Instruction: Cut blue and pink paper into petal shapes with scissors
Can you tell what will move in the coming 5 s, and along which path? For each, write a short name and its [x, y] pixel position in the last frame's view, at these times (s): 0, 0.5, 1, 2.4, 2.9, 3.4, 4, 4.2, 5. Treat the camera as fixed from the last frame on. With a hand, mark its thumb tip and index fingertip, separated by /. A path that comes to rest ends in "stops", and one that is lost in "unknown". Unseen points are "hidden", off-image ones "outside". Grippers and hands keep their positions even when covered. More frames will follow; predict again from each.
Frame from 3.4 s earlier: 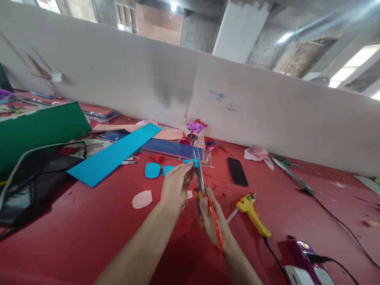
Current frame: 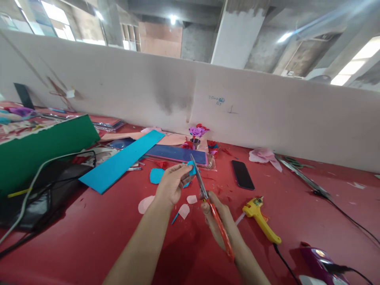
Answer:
red and yellow handled scissors: [208, 203] [209, 203] [210, 203] [209, 205] [211, 203] [213, 201] [213, 202] [213, 202] [220, 199]
small blue paper petal: [191, 168] [193, 173] [192, 172] [188, 172] [189, 170] [194, 170] [193, 173] [193, 173] [201, 181]
left hand: [193, 165]/[190, 166] [197, 169]/[194, 173] [196, 168]/[192, 172] [193, 166]/[190, 169] [191, 167]/[189, 168] [197, 171]/[194, 172] [195, 175]/[192, 176] [195, 175]/[191, 176] [203, 184]/[204, 181]

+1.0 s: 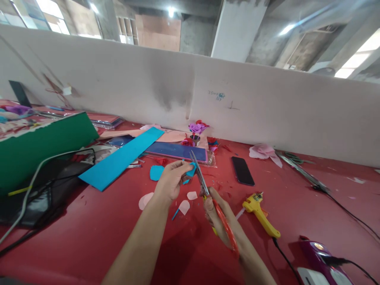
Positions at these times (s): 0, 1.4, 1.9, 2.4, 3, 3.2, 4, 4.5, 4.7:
red and yellow handled scissors: [210, 199] [208, 201] [211, 199] [213, 197] [213, 198] [213, 198] [220, 195] [216, 217] [217, 218]
small blue paper petal: [192, 169] [187, 168] [189, 167] [193, 166] [193, 170] [192, 170] [200, 178] [206, 185] [207, 185]
left hand: [195, 165]/[192, 168] [192, 163]/[190, 165] [190, 164]/[189, 164] [197, 168]/[193, 169] [194, 172]/[192, 173] [194, 172]/[191, 173] [202, 180]/[204, 177] [208, 181]/[209, 179] [209, 181]/[208, 178]

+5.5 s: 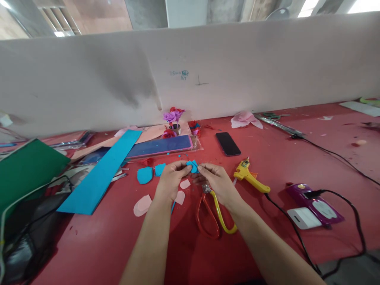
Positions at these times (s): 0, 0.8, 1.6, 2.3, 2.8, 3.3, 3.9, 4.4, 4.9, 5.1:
red and yellow handled scissors: [210, 197] [210, 197] [216, 195] [248, 224] [248, 222] [252, 221] [253, 214] [247, 226] [246, 223] [246, 208]
small blue paper petal: [192, 166] [195, 168] [191, 167] [195, 171] [196, 173] [197, 174] [200, 175] [196, 172] stops
left hand: [196, 166]/[194, 166] [198, 168]/[195, 166] [190, 168]/[186, 169] [196, 173]/[190, 172] [197, 175]/[192, 174] [198, 177]/[193, 175] [200, 176]/[196, 175] [198, 174]/[193, 173] [198, 177]/[195, 174] [196, 173]/[192, 172]
right hand: [196, 167]/[194, 172] [198, 168]/[195, 172] [220, 216]/[218, 191] [265, 243]/[235, 220] [266, 239]/[237, 216] [271, 235]/[241, 212] [279, 223]/[246, 236] [268, 239]/[238, 233] [261, 235]/[236, 228] [265, 218]/[234, 209]

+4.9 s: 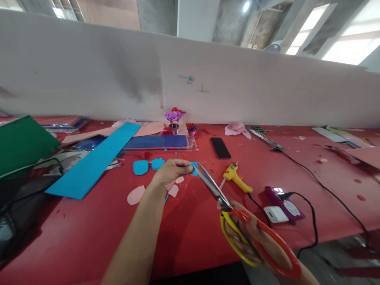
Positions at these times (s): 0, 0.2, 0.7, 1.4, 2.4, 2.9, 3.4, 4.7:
red and yellow handled scissors: [232, 212] [233, 200] [207, 199] [212, 200] stops
small blue paper petal: [194, 168] [193, 166] [184, 164] stops
left hand: [196, 170]/[193, 168] [194, 166]/[191, 166] [186, 165]/[182, 164] [188, 171]/[186, 161] [176, 169]/[179, 169] [177, 162]/[181, 162] [185, 156]/[186, 155] unknown
right hand: [245, 215]/[224, 214] [248, 203]/[224, 199] [203, 195]/[204, 192] [188, 169]/[188, 170] [205, 178]/[206, 174] [198, 175]/[200, 173] [199, 172]/[200, 172] [185, 195]/[184, 189]

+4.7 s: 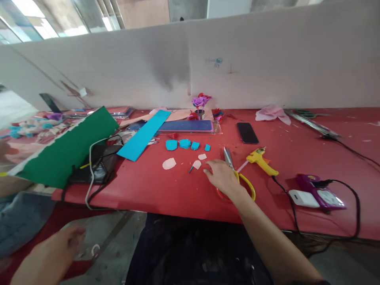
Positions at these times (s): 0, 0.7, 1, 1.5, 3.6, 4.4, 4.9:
large pink paper petal: [169, 164] [172, 163] [176, 159] [188, 156] [124, 165] stops
right hand: [206, 167]/[206, 164] [205, 156]/[202, 151] [203, 158]/[201, 158] [195, 157]/[192, 153] [271, 179]/[268, 177] unknown

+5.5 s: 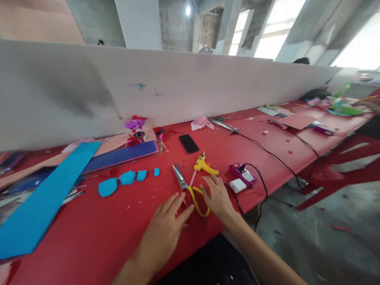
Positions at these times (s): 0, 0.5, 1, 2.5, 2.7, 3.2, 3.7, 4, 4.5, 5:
yellow hot glue gun: [204, 165] [204, 165] [203, 164] [167, 155] [166, 160] [167, 161] [183, 153] [176, 160] [193, 149] [182, 160]
left hand: [180, 217]/[193, 204] [187, 218]/[204, 206] [187, 217]/[202, 199] [172, 170]/[173, 169] [169, 173]/[171, 172] [165, 174]/[172, 176] [173, 182]/[177, 182] [172, 176]/[177, 184] [162, 178]/[164, 178] [87, 190]/[81, 183]
right hand: [204, 185]/[201, 179] [212, 171]/[209, 163] [210, 170]/[209, 163] [169, 160]/[163, 162] [167, 167]/[163, 168] [167, 166]/[163, 167] [177, 157]/[177, 158] [172, 162]/[170, 164] [188, 149]/[189, 152] [175, 163]/[175, 163]

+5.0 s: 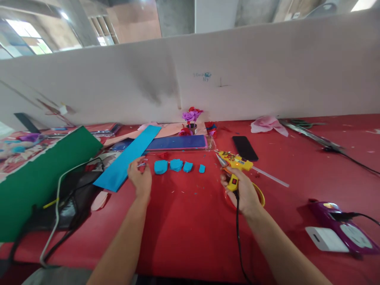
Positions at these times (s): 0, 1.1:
yellow hot glue gun: [236, 166] [226, 171]
left hand: [147, 164]/[145, 157] [148, 157]/[153, 154]
right hand: [227, 168]/[227, 168] [214, 174]/[218, 184]

